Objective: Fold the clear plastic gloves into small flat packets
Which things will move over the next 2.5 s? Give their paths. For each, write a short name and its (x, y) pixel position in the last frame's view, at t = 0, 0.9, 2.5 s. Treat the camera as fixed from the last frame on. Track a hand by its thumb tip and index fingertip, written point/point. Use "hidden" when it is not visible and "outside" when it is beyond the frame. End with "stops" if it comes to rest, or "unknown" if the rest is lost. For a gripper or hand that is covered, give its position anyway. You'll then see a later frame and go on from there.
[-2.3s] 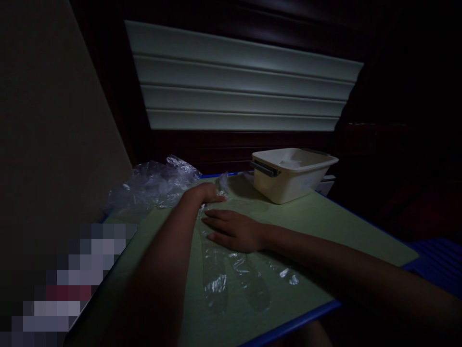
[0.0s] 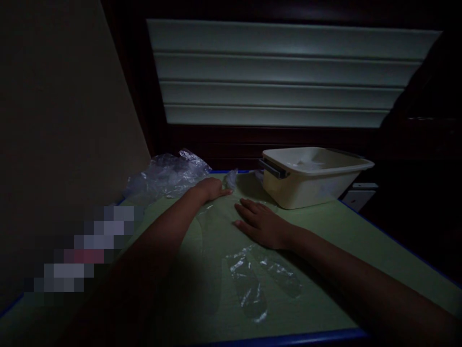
clear plastic glove: (238, 247) (231, 235) (238, 244)
left hand: (225, 195)/(222, 191) (198, 253)/(199, 258) (203, 263)/(205, 269)
right hand: (234, 223)/(235, 207) (215, 310)/(207, 295) (216, 253)/(222, 264)

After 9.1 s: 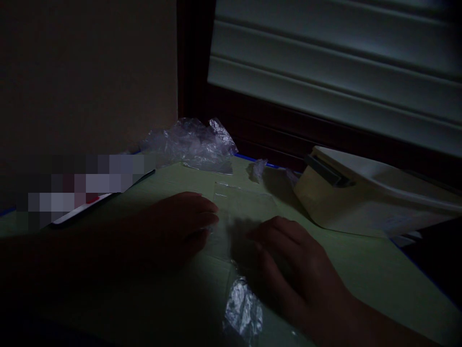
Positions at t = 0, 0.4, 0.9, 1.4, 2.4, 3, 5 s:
clear plastic glove: (245, 246) (243, 250) (247, 246) (250, 242) (245, 239) (243, 238) (236, 233)
left hand: (206, 227)/(219, 225) (212, 250)/(217, 254) (211, 247)/(216, 251) (211, 254)/(218, 256) (216, 259)/(215, 265) (220, 262)/(218, 265) (211, 244)/(218, 249)
right hand: (257, 248)/(244, 258) (249, 247)/(240, 257) (250, 300)/(231, 280) (224, 310)/(229, 317) (233, 317)/(224, 318) (246, 272)/(247, 266) (254, 240)/(241, 247)

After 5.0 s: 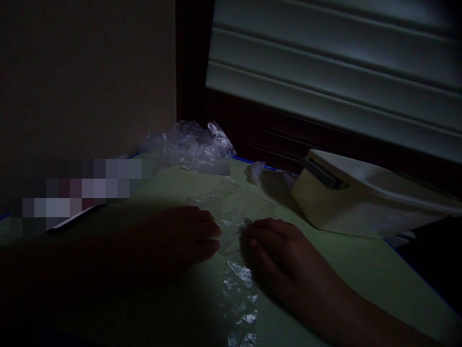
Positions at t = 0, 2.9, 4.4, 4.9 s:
clear plastic glove: (235, 236) (231, 224) (231, 224) (231, 229)
left hand: (210, 248)/(217, 252) (210, 235)/(208, 241) (196, 231)/(191, 236) (195, 237)/(198, 249)
right hand: (251, 242)/(240, 250) (234, 290)/(213, 268) (226, 295)/(212, 262) (257, 238)/(248, 243)

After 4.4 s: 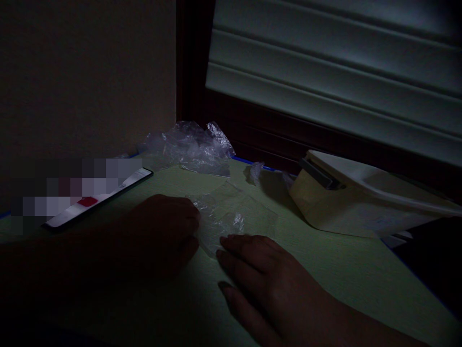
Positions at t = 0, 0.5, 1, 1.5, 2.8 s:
clear plastic glove: (230, 224) (229, 229) (230, 234) (229, 234) (224, 234)
left hand: (195, 230)/(191, 235) (194, 236)/(197, 248) (200, 240)/(209, 251) (201, 245)/(213, 252) unknown
right hand: (225, 292)/(211, 260) (255, 237)/(246, 242) (251, 236)/(248, 248) (242, 270)/(245, 278) (252, 289)/(231, 264)

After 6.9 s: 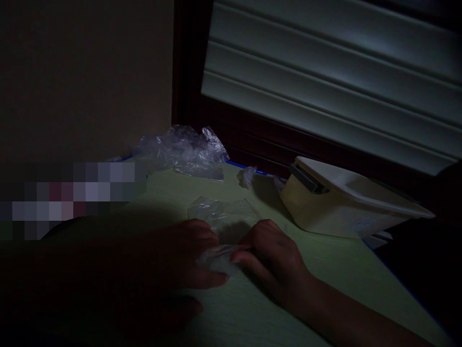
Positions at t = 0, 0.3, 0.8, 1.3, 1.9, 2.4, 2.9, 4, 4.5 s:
right hand: (233, 259)/(237, 262) (223, 256)/(229, 257) (211, 259)/(229, 249) (209, 252)/(231, 240) (227, 237)/(232, 233) (227, 256)/(227, 264) (265, 225)/(258, 229) (243, 238)/(243, 243) (243, 234)/(235, 231)

